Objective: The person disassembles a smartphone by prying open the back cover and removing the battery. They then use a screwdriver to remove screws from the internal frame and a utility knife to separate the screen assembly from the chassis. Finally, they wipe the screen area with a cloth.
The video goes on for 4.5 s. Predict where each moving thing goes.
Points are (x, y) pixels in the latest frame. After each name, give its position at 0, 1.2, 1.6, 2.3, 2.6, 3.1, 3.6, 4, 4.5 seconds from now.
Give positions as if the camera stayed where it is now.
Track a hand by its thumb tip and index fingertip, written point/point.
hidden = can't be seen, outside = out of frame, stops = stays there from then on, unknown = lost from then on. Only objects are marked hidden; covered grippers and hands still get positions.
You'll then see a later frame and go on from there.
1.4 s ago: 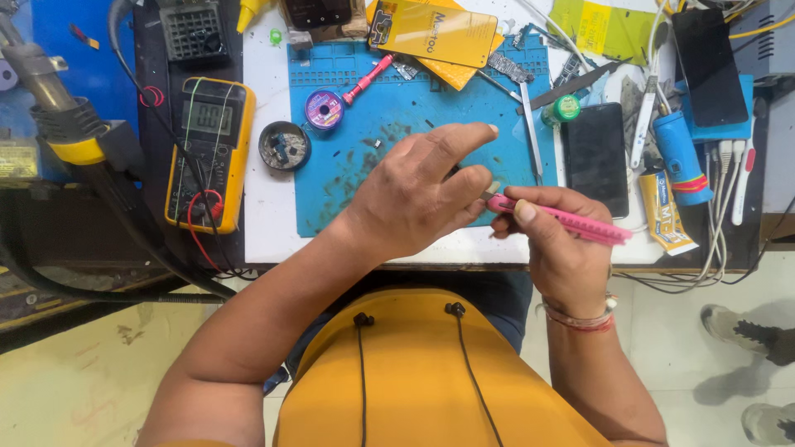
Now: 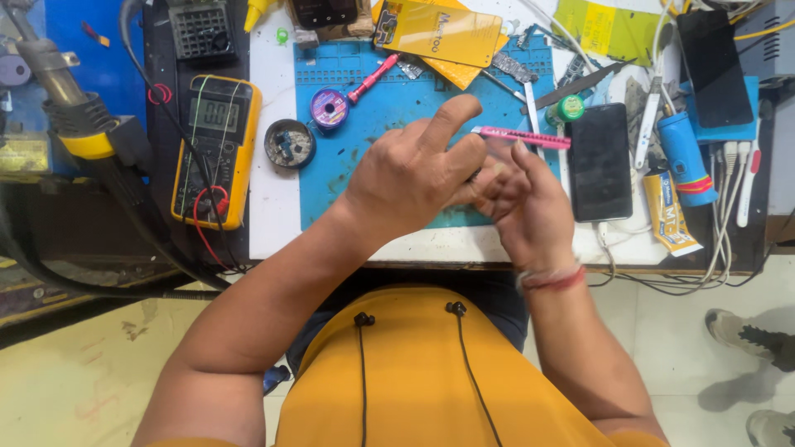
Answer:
left hand: (488, 167)/(466, 148) (409, 194)/(474, 238) (413, 197)/(468, 246) (421, 201)/(475, 247) (423, 202)/(472, 251) (423, 202)/(472, 246) (430, 210)/(460, 202) (430, 198)/(482, 240) (435, 212)/(452, 199)
right hand: (523, 149)/(492, 150) (448, 242)/(485, 219) (451, 238)/(481, 233) (435, 247)/(469, 227) (439, 242)/(472, 235) (435, 253)/(464, 229) (440, 245)/(472, 236) (440, 242)/(466, 230) (441, 245)/(461, 235)

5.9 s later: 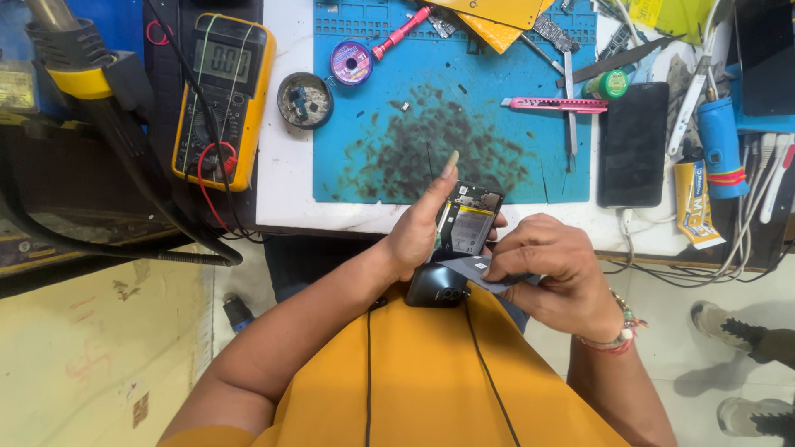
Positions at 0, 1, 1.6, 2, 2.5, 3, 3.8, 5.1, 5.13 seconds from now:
smartphone body: (458, 240) (454, 167) (420, 135) (418, 141) (438, 157) (449, 174) (449, 198) (449, 230) (449, 231)
dark phone back cover: (460, 274) (463, 160) (436, 125) (462, 128) (481, 148) (500, 150) (532, 144) (568, 138) (571, 138)
left hand: (446, 167)/(497, 197) (468, 184)/(472, 142) (453, 176)/(446, 118) (444, 177)/(440, 126) (467, 209)/(449, 130) (480, 214)/(453, 141) (487, 221)/(449, 161) (504, 247)/(451, 185) (504, 249)/(453, 186)
right hand: (505, 292)/(496, 275) (487, 184)/(518, 142) (460, 192)/(458, 166) (473, 178)/(473, 175) (464, 177)/(463, 175) (482, 169)/(476, 184) (509, 161)/(487, 158) (565, 147)/(543, 133) (566, 147)/(542, 135)

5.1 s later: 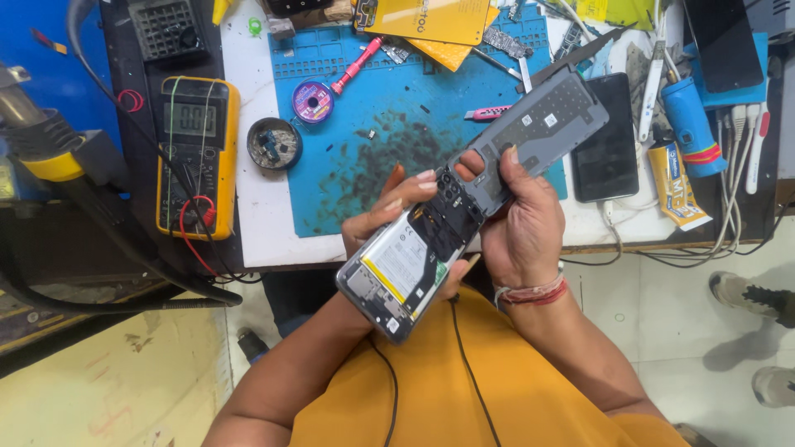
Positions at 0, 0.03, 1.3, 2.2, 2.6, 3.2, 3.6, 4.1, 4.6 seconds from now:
smartphone body: (410, 255) (409, 256) (371, 200) (432, 168) (417, 180) stops
dark phone back cover: (532, 139) (534, 139) outside stops
red precision screwdriver: (356, 65) (356, 65) (356, 65) (356, 65) (356, 65) (436, 15) (416, 163) (415, 185) (383, 196)
left hand: (469, 264)/(398, 214) (469, 266)/(400, 215) (377, 193)/(401, 172) (447, 212)/(446, 197) (385, 213)/(367, 185) (396, 223)/(347, 146) (394, 219)/(353, 146) stops
right hand: (520, 154)/(498, 141) (520, 153)/(498, 143) (472, 88)/(451, 72) (447, 149)/(440, 139) (404, 116)/(398, 103) (410, 30)/(418, 20) (411, 173)/(443, 130) (411, 196)/(430, 165) (389, 204)/(384, 191)

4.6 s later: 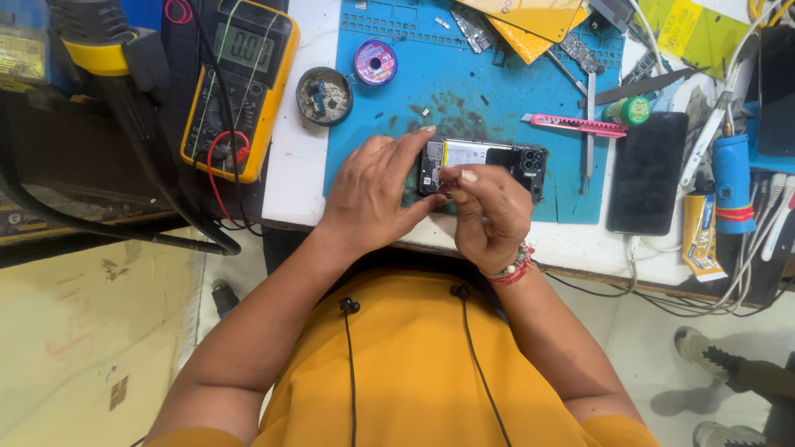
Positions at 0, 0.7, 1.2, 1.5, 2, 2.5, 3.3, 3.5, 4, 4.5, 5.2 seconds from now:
red precision screwdriver: (452, 180) (448, 180) (449, 177) (457, 173) (454, 175) (487, 168) (455, 175) (450, 177) (450, 176) (448, 176) (457, 174)
left hand: (438, 202)/(429, 127) (440, 200)/(429, 126) (443, 202)/(428, 131) (439, 200)/(431, 129) (438, 202)/(431, 130) (439, 195)/(435, 172) (388, 155)/(390, 144) (382, 132)/(382, 110) (430, 68)/(421, 74) (416, 90)/(411, 92) (406, 182)/(420, 140)
right hand: (452, 189)/(460, 176) (443, 182)/(451, 171) (459, 182)/(459, 167) (460, 181)/(465, 164) (466, 180)/(468, 158) (501, 173)/(530, 145) (452, 184)/(457, 171) (438, 185)/(450, 174) (443, 183)/(450, 171) (453, 182)/(449, 170) (457, 175)/(463, 156)

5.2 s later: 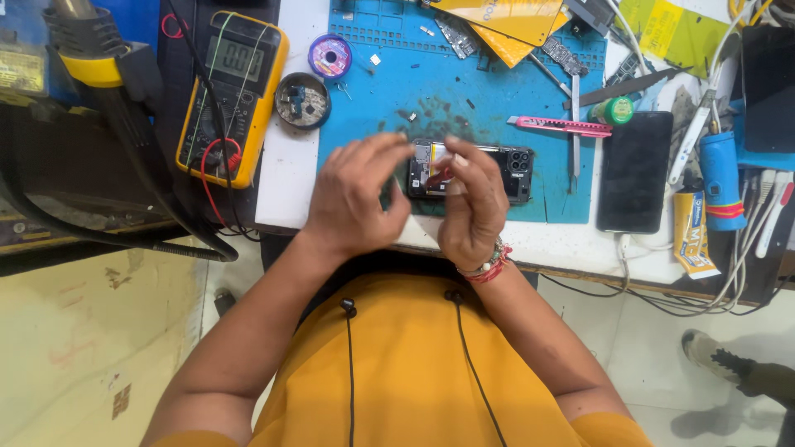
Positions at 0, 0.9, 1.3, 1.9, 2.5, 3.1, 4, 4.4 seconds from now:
red precision screwdriver: (442, 175) (441, 166) (417, 165) (422, 157) (424, 155) (459, 159) (435, 164) (425, 167)
left hand: (395, 186)/(407, 144) (400, 178)/(397, 172) (385, 140)/(386, 123) (418, 205)/(414, 133) (417, 205)/(413, 134) (406, 173)/(404, 161) (381, 135)/(378, 99) (413, 202)/(409, 146)
right hand: (444, 177)/(447, 158) (456, 173)/(467, 149) (423, 178)/(415, 169) (437, 166)/(431, 149) (436, 164)/(436, 141) (478, 164)/(503, 140) (426, 172)/(438, 161) (426, 161)/(422, 143)

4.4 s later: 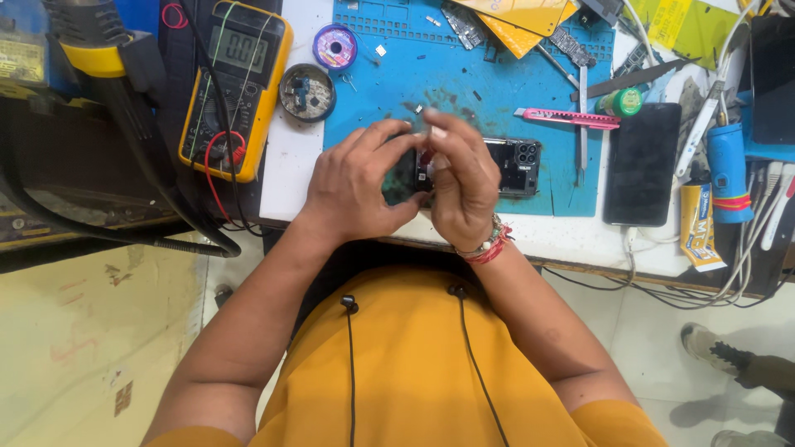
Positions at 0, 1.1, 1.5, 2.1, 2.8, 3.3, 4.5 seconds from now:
red precision screwdriver: (430, 159) (424, 152) (436, 148) (460, 131) (426, 134) (430, 129) (441, 129)
right hand: (430, 153)/(427, 134) (427, 153)/(422, 132) (452, 144)/(462, 112) (472, 137)/(494, 105) (434, 122)/(428, 100) (435, 123)/(431, 96) (456, 131)/(468, 100)

